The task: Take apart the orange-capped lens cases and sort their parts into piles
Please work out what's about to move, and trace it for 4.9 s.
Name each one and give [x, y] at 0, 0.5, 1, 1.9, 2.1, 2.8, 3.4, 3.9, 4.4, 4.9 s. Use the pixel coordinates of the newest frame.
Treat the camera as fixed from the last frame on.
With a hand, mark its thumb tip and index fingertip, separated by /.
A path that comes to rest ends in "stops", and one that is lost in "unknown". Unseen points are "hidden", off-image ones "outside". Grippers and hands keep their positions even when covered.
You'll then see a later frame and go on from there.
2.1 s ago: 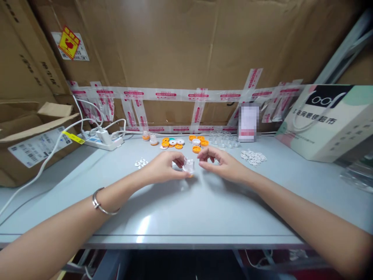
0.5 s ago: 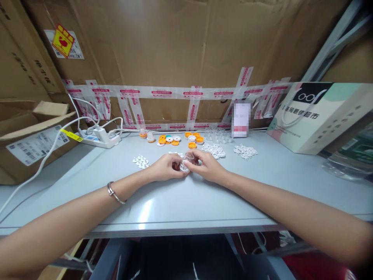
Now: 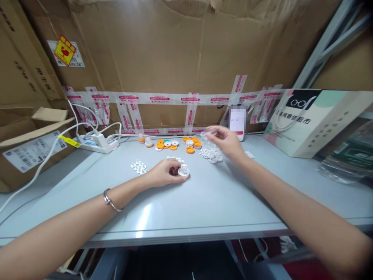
clear plastic cup: [205, 135] [236, 141] hidden hidden hidden hidden hidden hidden hidden hidden
white lens basket holder: [184, 168] [184, 169] [184, 168] [184, 161] [186, 157] [183, 156] [186, 157] [189, 160] [186, 164] [184, 162]
left hand: [187, 178]/[177, 176] [187, 179]/[178, 176] [186, 180]/[182, 175] [185, 180]/[186, 175] [186, 180]/[187, 167] [182, 160]/[184, 154] [183, 160]/[190, 152] [182, 162]/[188, 161] [182, 165]/[183, 168] [180, 164]/[185, 165]
right hand: [207, 135]/[207, 132] [235, 146]/[235, 141] [211, 140]/[212, 139] [183, 164]/[183, 162] [185, 160]/[186, 157] [185, 158]/[183, 160] [190, 156]/[186, 155] [190, 161]/[186, 158] [185, 162]/[184, 161] [185, 160]/[183, 162]

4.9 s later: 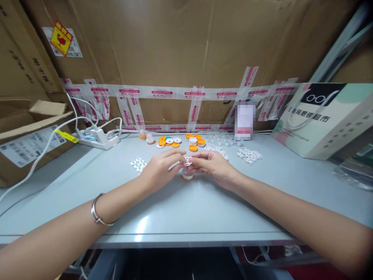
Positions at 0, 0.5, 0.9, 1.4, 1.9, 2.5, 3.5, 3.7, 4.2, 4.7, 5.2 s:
white perforated basket lid: [188, 163] [190, 161] [216, 146] hidden hidden hidden hidden hidden hidden hidden hidden
white perforated basket lid: hidden hidden hidden hidden hidden [189, 163] [190, 167] [190, 166] [188, 157] [188, 154] [190, 160]
left hand: [183, 163]/[188, 164] [184, 164]/[188, 163] [184, 164]/[187, 161] [186, 165]/[189, 160] [184, 165]/[191, 161] [182, 166]/[191, 159] [183, 171]/[189, 166] [183, 169]/[189, 165] [186, 161]/[191, 163] [186, 163]/[190, 157] [186, 158]/[187, 167]
right hand: [188, 160]/[186, 161] [189, 166]/[184, 162] [211, 145]/[214, 150] [208, 148]/[214, 152] [190, 160]/[187, 163] [193, 158]/[186, 162] [190, 167]/[183, 168] [190, 164]/[184, 168] [192, 158]/[189, 153] [194, 156]/[190, 155] [194, 166]/[184, 157]

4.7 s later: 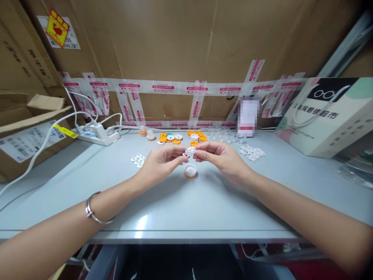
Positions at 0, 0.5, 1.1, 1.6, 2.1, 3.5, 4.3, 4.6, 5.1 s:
white lens basket holder: [190, 152] [192, 157] [191, 162] [191, 163] [193, 166] [184, 155] [179, 147] [188, 151] [228, 138]
white perforated basket lid: [191, 150] [193, 157] [192, 162] [192, 163] [194, 166] [201, 150] [223, 148] hidden hidden
left hand: [188, 159]/[192, 153] [188, 155]/[189, 164] [187, 165]/[192, 160] [189, 168]/[193, 162] [187, 174]/[194, 169] [188, 160]/[186, 157] [181, 148]/[182, 144] [188, 154]/[188, 146] [191, 161]/[190, 149]
right hand: [196, 152]/[192, 152] [197, 163]/[186, 153] [189, 166]/[183, 160] [193, 162]/[186, 166] [194, 169]/[184, 165] [202, 151]/[200, 155] [221, 148]/[223, 148] [200, 154]/[195, 150] [231, 140]/[231, 141]

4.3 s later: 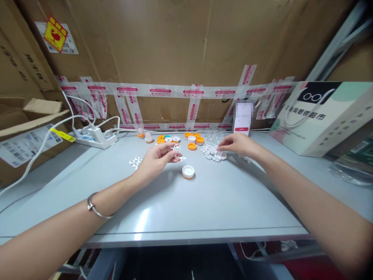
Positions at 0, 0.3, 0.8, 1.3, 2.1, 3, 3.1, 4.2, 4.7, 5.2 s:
white lens basket holder: [177, 149] [186, 153] [224, 140] hidden hidden hidden hidden hidden hidden hidden
white round inner cap: [188, 171] [188, 171] [188, 171] [188, 171] [188, 171] [189, 170] [190, 168] [198, 145] stops
left hand: [179, 150]/[180, 146] [186, 156]/[186, 147] [189, 162]/[188, 150] [188, 162]/[190, 156] [187, 172]/[186, 163] [186, 182]/[187, 177] [186, 182]/[187, 176] [184, 179]/[187, 173] [184, 179]/[187, 169] [184, 177]/[184, 178]
right hand: [218, 149]/[220, 149] [197, 156]/[192, 152] [227, 142]/[226, 142] [246, 142]/[253, 145] [211, 156]/[207, 152] [189, 178]/[186, 168] [191, 172]/[187, 164] [198, 146]/[202, 146] [188, 182]/[186, 171] [186, 184]/[186, 176]

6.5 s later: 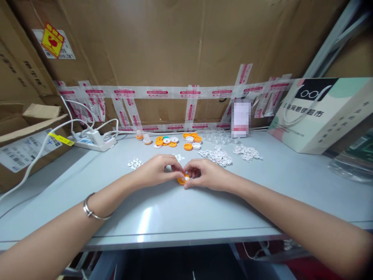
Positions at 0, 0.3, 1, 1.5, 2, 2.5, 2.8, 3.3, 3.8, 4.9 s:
small white gear: [187, 178] [186, 177] [183, 177] [184, 159] hidden hidden hidden hidden hidden hidden
left hand: [182, 175]/[183, 173] [185, 186]/[181, 176] [182, 185]/[180, 176] [182, 184]/[180, 176] [181, 184]/[180, 175] [180, 178]/[180, 171] [179, 176]/[181, 178] [180, 176]/[176, 177] [178, 174]/[173, 177] [178, 174]/[178, 176]
right hand: [184, 188]/[183, 178] [185, 187]/[184, 176] [186, 180]/[186, 181] [187, 162]/[184, 164] [185, 164]/[183, 163] [183, 183]/[181, 175] stops

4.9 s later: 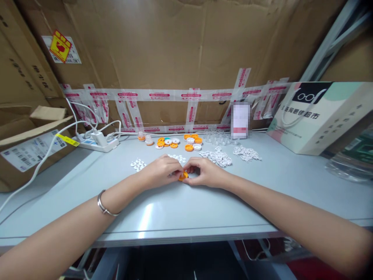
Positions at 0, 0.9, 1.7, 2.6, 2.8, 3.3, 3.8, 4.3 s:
orange cap: [184, 176] [182, 176] [182, 167] [162, 153] [159, 151] stops
small white center gear: [182, 173] [119, 154] hidden hidden hidden hidden hidden hidden
small white round knob: hidden hidden [181, 176] [181, 176] [182, 176] [131, 146] hidden hidden
left hand: [181, 173]/[181, 176] [117, 156]/[117, 157] [177, 170]/[183, 167] unknown
right hand: [185, 181]/[183, 175] [185, 181]/[183, 173] [184, 174]/[182, 164] [185, 181]/[185, 172] [186, 185]/[186, 174] stops

